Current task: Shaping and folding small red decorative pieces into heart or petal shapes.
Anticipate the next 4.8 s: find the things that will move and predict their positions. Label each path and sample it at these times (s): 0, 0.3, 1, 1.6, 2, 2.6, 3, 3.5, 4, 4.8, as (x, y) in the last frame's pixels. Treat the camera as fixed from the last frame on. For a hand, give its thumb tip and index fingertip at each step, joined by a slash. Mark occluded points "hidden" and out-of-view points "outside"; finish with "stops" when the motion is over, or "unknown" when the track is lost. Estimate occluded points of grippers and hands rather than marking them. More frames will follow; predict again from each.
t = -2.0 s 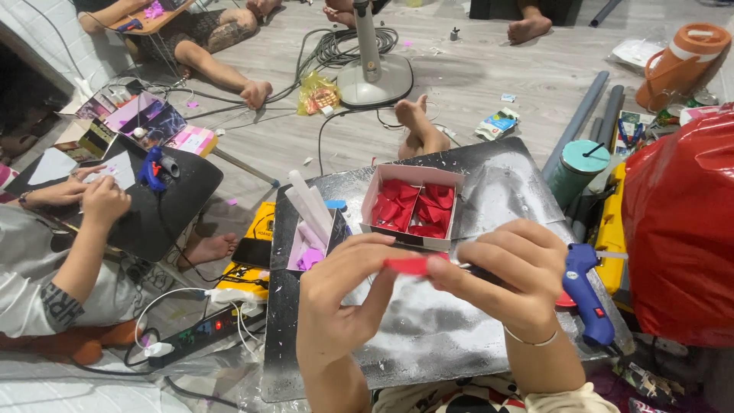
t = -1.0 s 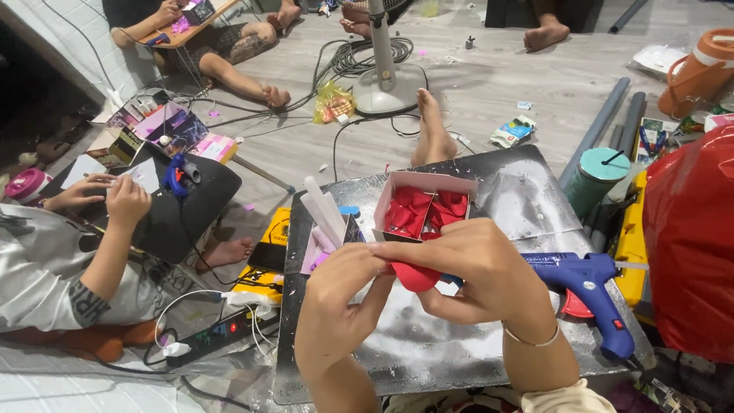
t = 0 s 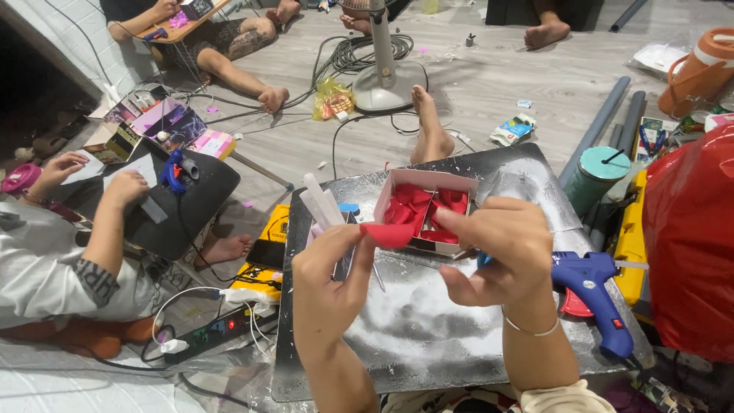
red fabric petal piece: (388, 235) (373, 249) (408, 256) (362, 221) (415, 269) (423, 278) (422, 273) stops
blue-handled scissors: (478, 257) (465, 253) (471, 263) (500, 241) (466, 265) (465, 274) (464, 270) stops
left hand: (373, 244)/(367, 230) (375, 261)/(381, 237) (416, 263)/(419, 252) (370, 231)/(379, 212) (411, 279)/(418, 253) (406, 281)/(407, 266) (405, 273)/(405, 261) (403, 275)/(400, 262) (403, 271)/(402, 257) (406, 268)/(403, 256)
right hand: (436, 260)/(441, 216) (453, 268)/(442, 223) (438, 265)/(410, 230) (481, 259)/(479, 175) (440, 287)/(401, 224) (428, 288)/(395, 248) (428, 285)/(394, 244) (427, 276)/(395, 244) (432, 280)/(392, 244) (435, 276)/(394, 243)

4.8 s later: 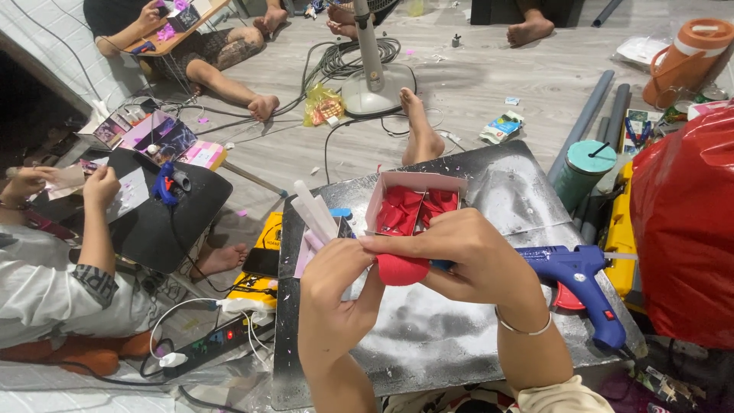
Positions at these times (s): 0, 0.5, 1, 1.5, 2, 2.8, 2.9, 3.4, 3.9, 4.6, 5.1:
red fabric petal piece: (401, 270) (401, 268) (401, 268) (407, 270) (403, 260) (404, 260) (405, 256) (380, 234) (399, 245) (406, 265) (399, 264)
blue-handled scissors: (440, 265) (440, 264) (440, 264) (446, 265) (443, 258) (445, 258) (445, 257) (445, 254) (444, 250) (447, 262) (440, 261)
left hand: (387, 271)/(383, 258) (388, 269)/(386, 255) (389, 268)/(387, 254) (391, 271)/(384, 265) (393, 264)/(386, 253) (389, 267)/(383, 256) (387, 266)/(383, 250) (361, 250)/(359, 235) (387, 257)/(386, 239) (398, 267)/(399, 247) (384, 266)/(383, 254)
right hand: (416, 276)/(373, 246) (416, 276)/(375, 243) (416, 275)/(376, 244) (423, 278)/(380, 247) (419, 269)/(378, 235) (413, 269)/(375, 235) (410, 266)/(376, 232) (407, 233)/(395, 201) (407, 265)/(374, 219) (415, 277)/(381, 241) (418, 270)/(373, 241)

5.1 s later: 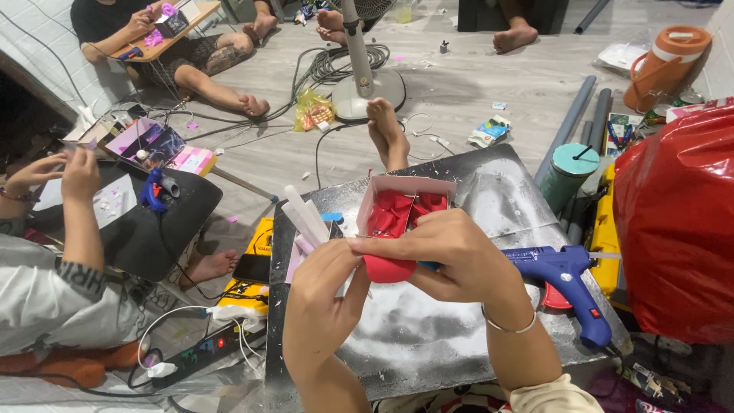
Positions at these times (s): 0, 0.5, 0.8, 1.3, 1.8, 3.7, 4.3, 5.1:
red fabric petal piece: (389, 268) (389, 271) (391, 268) (389, 264) (401, 291) (391, 290) stops
blue-handled scissors: (429, 265) (429, 267) (431, 265) (459, 302) (480, 329) (463, 322) stops
left hand: (372, 271)/(370, 259) (373, 273)/(374, 255) (375, 273)/(373, 255) (373, 276)/(371, 260) (394, 299)/(391, 301) outside (255, 353)/(250, 353) (270, 360)/(276, 374)
right hand: (405, 275)/(361, 246) (400, 281)/(359, 252) (409, 277)/(362, 248) (401, 278)/(361, 238) (470, 330)/(464, 310) outside (612, 304)/(596, 327) (610, 294)/(617, 325)

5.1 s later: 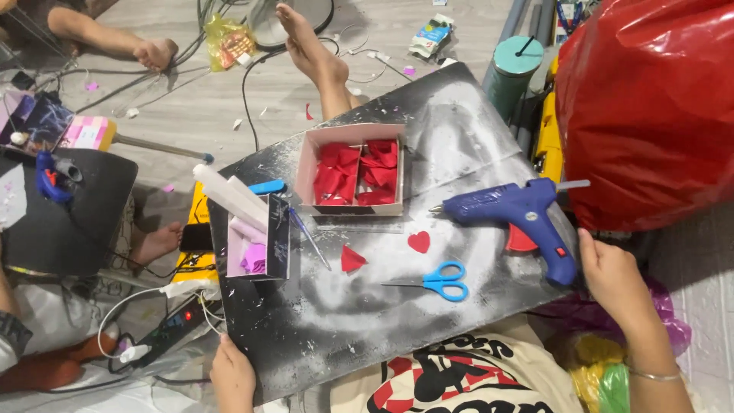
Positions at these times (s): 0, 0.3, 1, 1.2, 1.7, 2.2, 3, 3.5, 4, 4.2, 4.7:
red fabric petal piece: (352, 259) (352, 259) (302, 262) (198, 360) (214, 344) (284, 297) (284, 307) (286, 310) (274, 326) (272, 330) (276, 344)
blue-handled scissors: (435, 281) (435, 281) (407, 331) (393, 334) (331, 345) hidden hidden hidden hidden hidden hidden
left hand: (224, 339)/(236, 347) (211, 338)/(200, 341) (283, 297)/(285, 277) (214, 404)/outside (170, 371)/outside (254, 314)/(236, 278) (265, 316)/(264, 298) (263, 340)/(260, 310) (247, 346)/(250, 325) (242, 350)/(245, 329) (239, 360)/(245, 341)
right hand: (582, 238)/(586, 267) (624, 231)/(617, 231) (391, 349)/(372, 329) (347, 405)/(293, 391) (287, 407)/(248, 343) (300, 334)/(242, 320) (285, 323)/(220, 331) (297, 332)/(217, 317) (284, 342)/(209, 337) (285, 344)/(209, 342) (277, 360)/(202, 351)

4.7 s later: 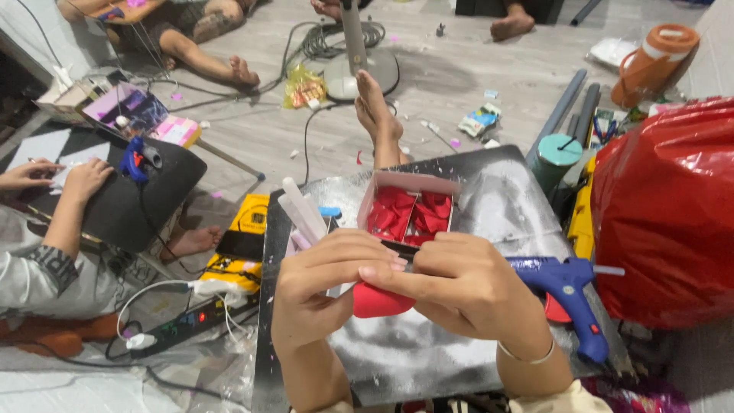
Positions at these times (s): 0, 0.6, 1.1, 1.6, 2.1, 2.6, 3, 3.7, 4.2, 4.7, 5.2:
red fabric petal piece: (381, 301) (387, 282) (385, 277) (388, 280) (396, 255) (377, 249) (395, 282) (403, 295) (405, 308) (406, 303) (414, 295)
left hand: (371, 294)/(387, 273) (395, 287)/(395, 259) (388, 281)/(390, 257) (388, 284)/(386, 260) (395, 276)/(398, 255) (375, 257)/(379, 234) (373, 286)/(384, 255) (384, 287)/(398, 274) (391, 291)/(408, 276) (393, 299)/(409, 276) (386, 297)/(403, 273)
right hand: (399, 296)/(366, 270) (403, 276)/(374, 252) (406, 280)/(372, 249) (406, 284)/(373, 251) (412, 261)/(398, 236) (414, 289)/(409, 261) (393, 285)/(371, 248) (407, 293)/(380, 262) (409, 296)/(387, 277) (413, 276)/(394, 278) (421, 317)/(428, 305)

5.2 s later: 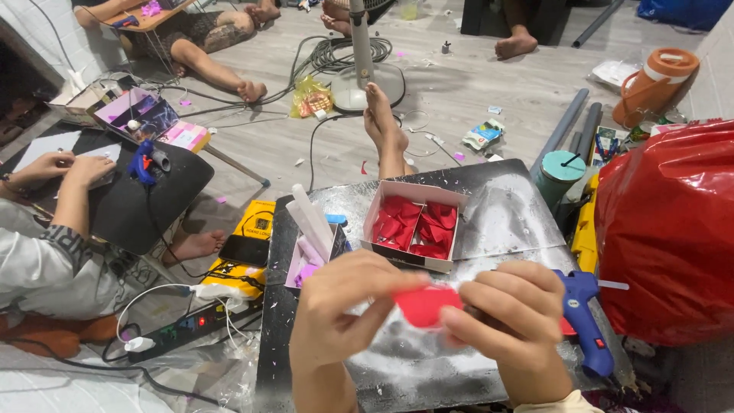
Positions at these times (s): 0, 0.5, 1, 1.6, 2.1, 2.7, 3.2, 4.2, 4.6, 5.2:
red fabric petal piece: (428, 305) (413, 299) (423, 298) (395, 252) (426, 262) (430, 277) (433, 283) (367, 231) (411, 282) (397, 246)
blue-handled scissors: hidden hidden hidden (482, 278) (476, 279) (469, 281) (465, 284) (471, 272) (477, 272) (487, 273)
left hand: (399, 306)/(419, 283) (394, 293)/(407, 274) (401, 290)/(410, 278) (396, 259)/(404, 238) (419, 274)/(423, 256) (404, 282)/(420, 259) (407, 281)/(415, 267) (367, 239)/(373, 220) (393, 281)/(400, 258) (381, 262)/(391, 232)
right hand: (434, 327)/(441, 315) (418, 303)/(395, 267) (418, 293)/(401, 267) (434, 288)/(438, 231) (436, 261)/(431, 240) (438, 289)/(421, 249) (428, 289)/(409, 257) (428, 276)/(439, 235) (413, 287)/(398, 254) (418, 274)/(424, 259)

